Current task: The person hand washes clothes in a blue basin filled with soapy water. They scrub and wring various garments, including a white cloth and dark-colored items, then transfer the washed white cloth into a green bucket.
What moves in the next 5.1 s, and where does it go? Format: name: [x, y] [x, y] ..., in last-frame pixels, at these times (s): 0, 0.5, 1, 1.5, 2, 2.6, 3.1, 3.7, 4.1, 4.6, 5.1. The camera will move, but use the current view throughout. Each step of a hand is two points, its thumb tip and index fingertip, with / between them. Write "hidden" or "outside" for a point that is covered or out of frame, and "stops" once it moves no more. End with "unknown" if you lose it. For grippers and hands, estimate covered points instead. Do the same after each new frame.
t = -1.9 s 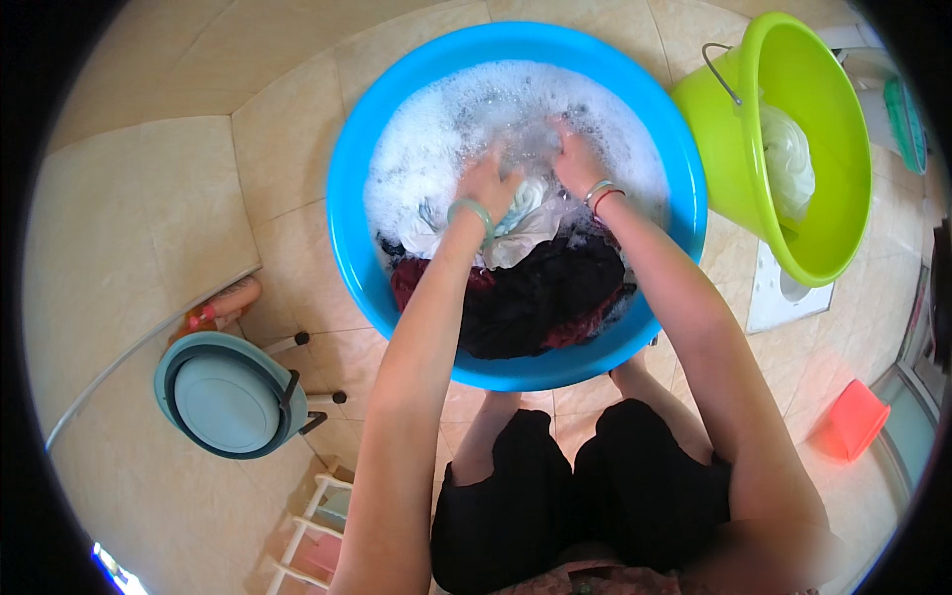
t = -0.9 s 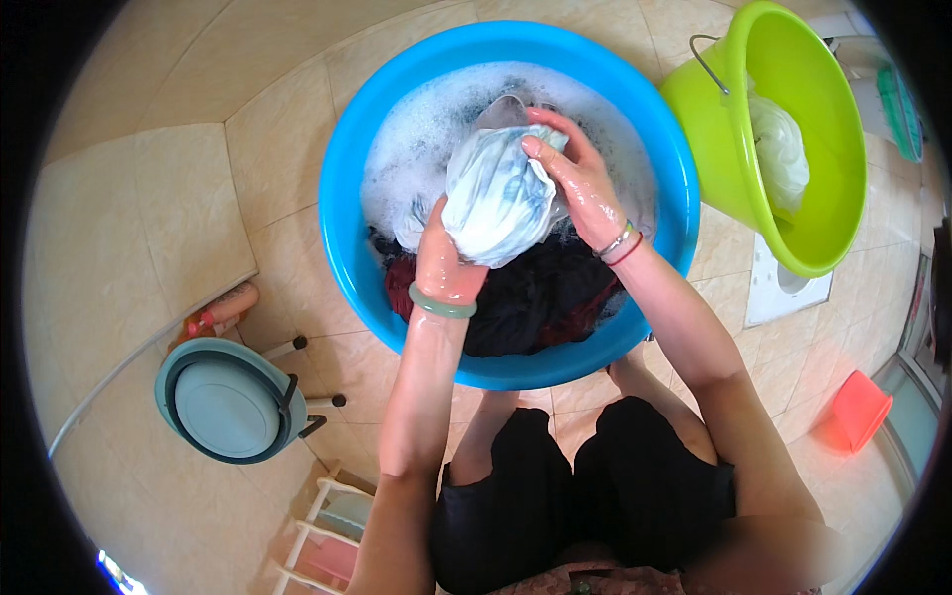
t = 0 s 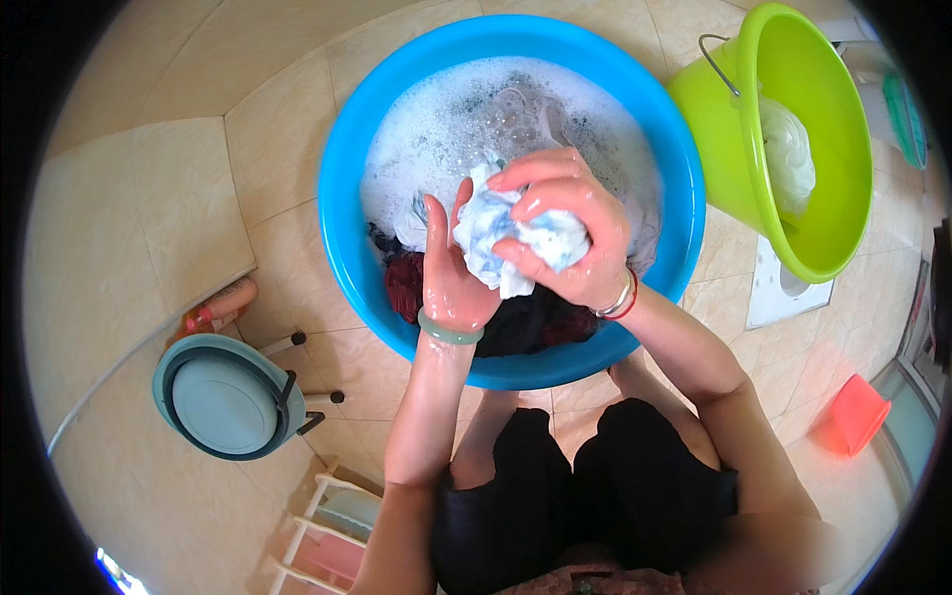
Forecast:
white cloth with blue print: [513, 235] [495, 226] [496, 218] [525, 253] [532, 294] [530, 280] [507, 218] [540, 222] [517, 213] [611, 162] [842, 149]
left hand: [420, 205]/[488, 182] [455, 199]/[450, 188] [521, 230]/[496, 226] [557, 311]/[560, 324] [574, 345]/[575, 353] [564, 327]/[558, 337] [422, 194]/[440, 194] [407, 205]/[440, 206] [442, 225]/[466, 198] [510, 188]/[502, 193] [832, 111]/[807, 107]
right hand: [493, 251]/[522, 215] [524, 212]/[531, 188] [526, 170]/[485, 169] [490, 193]/[479, 216] [453, 254]/[489, 287] [463, 240]/[491, 273] [563, 145]/[511, 178] [599, 181]/[547, 175] [580, 295]/[549, 237] [769, 252]/[760, 218] unknown

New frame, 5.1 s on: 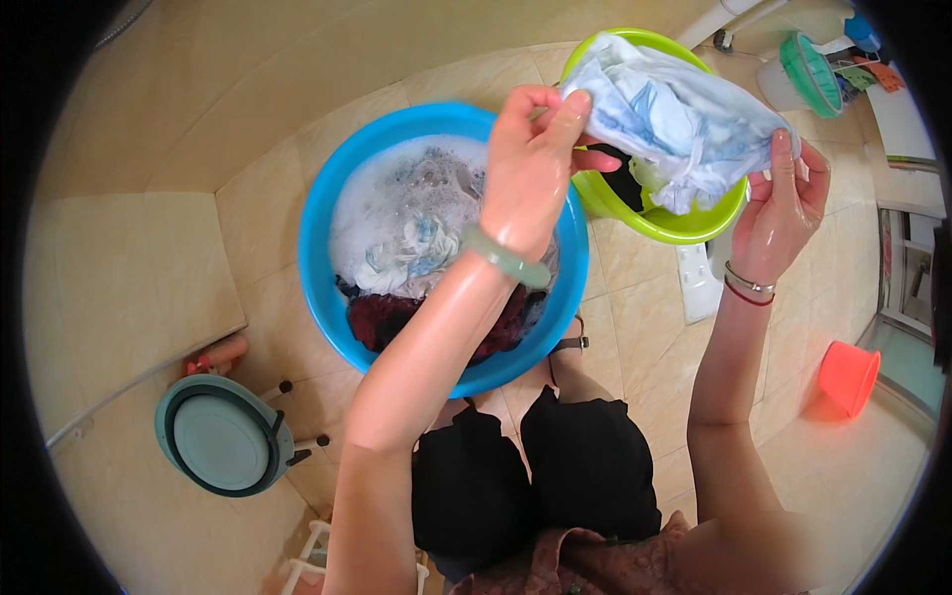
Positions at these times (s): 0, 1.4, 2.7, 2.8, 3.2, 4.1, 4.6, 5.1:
white cloth with blue print: [672, 122] [649, 159] stops
white garment with blue print and drawstring: [408, 253] [418, 251] [427, 218] [434, 215] [430, 217] [416, 215] [419, 224] [411, 218]
left hand: [581, 99]/[573, 107] [416, 285]/[396, 259] [401, 222]/[390, 196] [421, 228]/[411, 197] [435, 239]/[433, 204] [404, 229]/[421, 230] [411, 241]/[430, 228] [401, 217]/[414, 204]
right hand: [773, 138]/[787, 142] [443, 265]/[436, 234] [474, 190]/[478, 181] [476, 193]/[480, 176] [468, 214]/[460, 193] [401, 232]/[416, 232] [413, 230]/[423, 232] [452, 224]/[454, 209]

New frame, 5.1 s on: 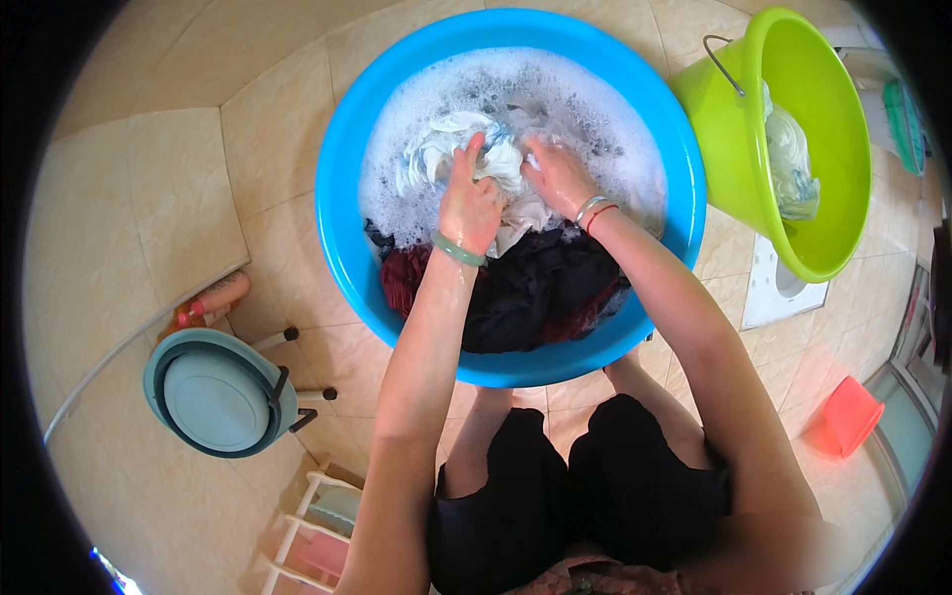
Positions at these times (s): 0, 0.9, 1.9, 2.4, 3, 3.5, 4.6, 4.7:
white garment with blue print and drawstring: [473, 153] [483, 151] [482, 163] [505, 177] [498, 170] [503, 182] [490, 161] [489, 159]
left hand: [461, 151]/[479, 137] [471, 172]/[496, 162] [544, 200]/[554, 200] [453, 148]/[493, 145] [471, 189]/[500, 179] [474, 187]/[496, 180] [509, 186]/[502, 158] [505, 184]/[499, 163]
right hand: [524, 169]/[527, 150] [481, 181]/[497, 187] [545, 143]/[561, 143] [438, 299]/[446, 279] [478, 214]/[495, 216] [496, 188]/[507, 183] [589, 150]/[567, 115] [592, 146]/[569, 110]

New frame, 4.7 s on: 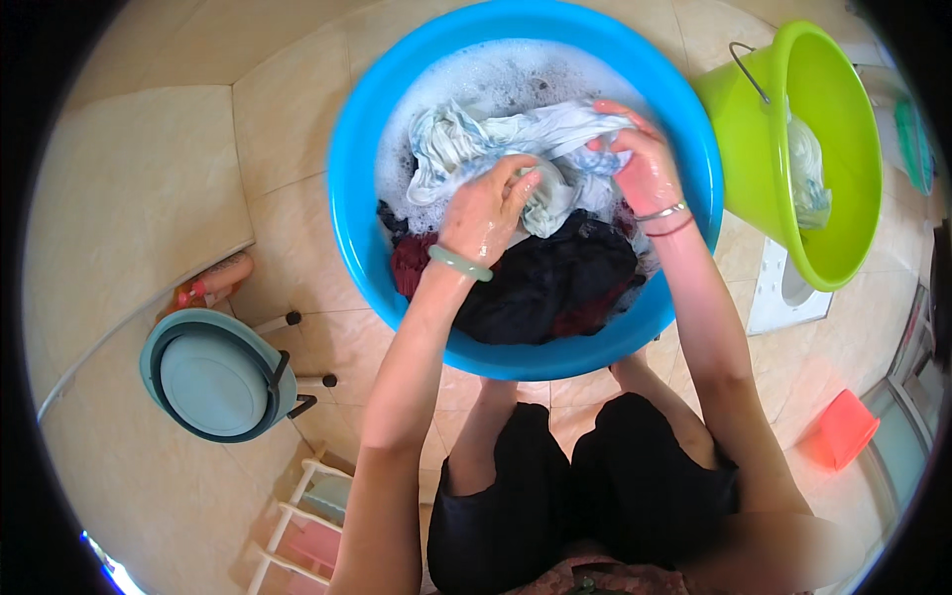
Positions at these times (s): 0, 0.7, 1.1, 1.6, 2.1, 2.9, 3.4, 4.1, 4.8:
white garment with blue print and drawstring: [509, 149] [509, 153] [511, 180] [513, 180] [510, 177] [495, 161] [499, 167] stops
left hand: [524, 175]/[519, 153] [464, 174]/[498, 165] [474, 184]/[505, 163] [474, 179]/[501, 173] [465, 188]/[492, 181] [486, 170]/[483, 148] [432, 159]/[456, 149] [463, 164]/[488, 155] [475, 144]/[485, 122]
right hand: [613, 142]/[591, 105] [486, 204]/[496, 205] [457, 249]/[478, 248] [463, 248]/[482, 248] [474, 234]/[485, 228] [565, 151]/[563, 130] [429, 286]/[437, 274] [497, 149]/[509, 156] [481, 253]/[469, 239]

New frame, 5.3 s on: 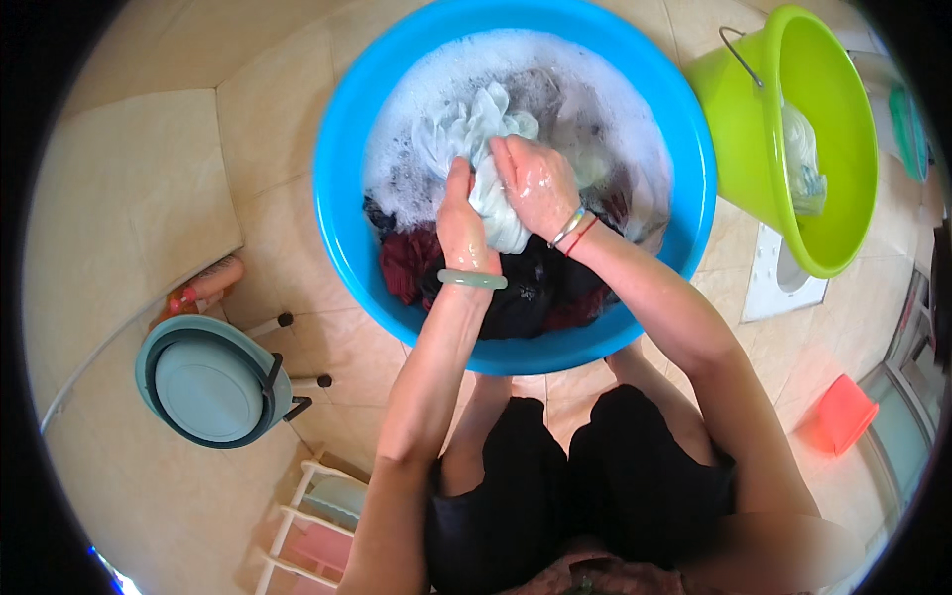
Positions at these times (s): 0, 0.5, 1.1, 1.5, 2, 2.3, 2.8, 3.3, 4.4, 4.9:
white garment with blue print and drawstring: [488, 164] [474, 180] [521, 159] [485, 125] [503, 168] [489, 173] [485, 189] [490, 203] [493, 155] [494, 200]
left hand: [457, 161]/[480, 153] [423, 158]/[442, 197] [426, 196]/[441, 138] [485, 144]/[482, 118] [453, 123]/[472, 111] [448, 150]/[474, 151] [448, 163]/[463, 178] [453, 178]/[470, 181] [464, 154]/[459, 132] [456, 157]/[471, 143]
right hand: [489, 153]/[498, 162] [490, 162]/[502, 140] [572, 107]/[571, 105] [535, 150]/[537, 109] [449, 269]/[444, 254] [439, 230]/[461, 227] [437, 233]/[455, 231] [440, 250]/[462, 240] [523, 144]/[532, 130] [455, 289]/[457, 278]

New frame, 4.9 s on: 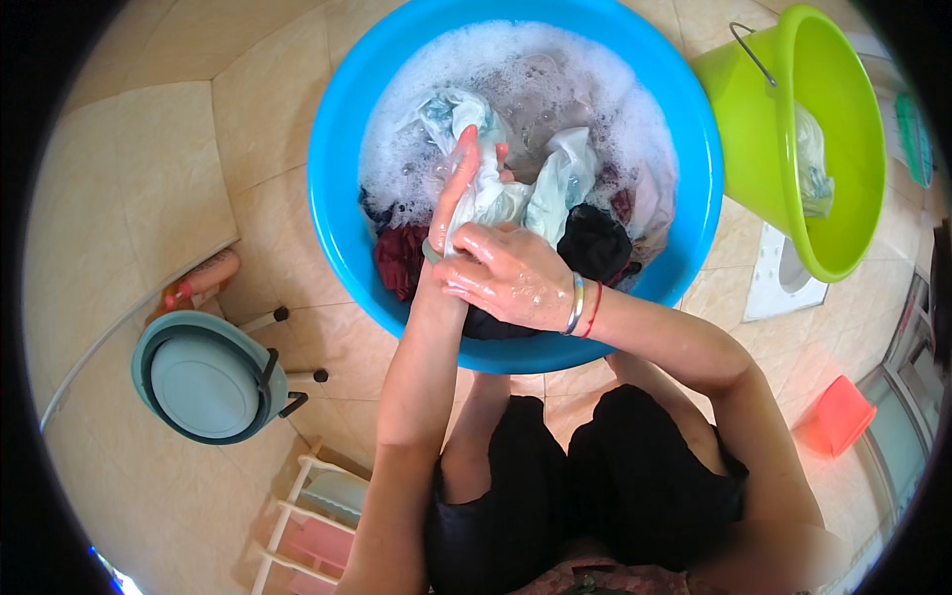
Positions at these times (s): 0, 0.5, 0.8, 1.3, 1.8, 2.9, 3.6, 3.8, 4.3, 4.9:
white garment with blue print and drawstring: [498, 193] [490, 174] [493, 175] [495, 191] [500, 199] [427, 166] [352, 190] [399, 180] [475, 162] [467, 155]
left hand: [460, 148]/[475, 134] [461, 155]/[481, 159] [452, 170]/[477, 174] [456, 173]/[469, 175] [451, 180]/[469, 175] [369, 156]/[357, 143] [236, 218]/[234, 152] [266, 196]/[256, 164] [358, 191]/[352, 154] [332, 189]/[333, 167]
right hand: [457, 285]/[459, 273] [487, 149]/[504, 160] [452, 214]/[469, 207] [444, 245]/[453, 216] [440, 240]/[462, 230] [497, 168]/[485, 105] [437, 169]/[449, 181] [519, 109]/[521, 112] [648, 84]/[640, 76] [580, 180]/[593, 168]

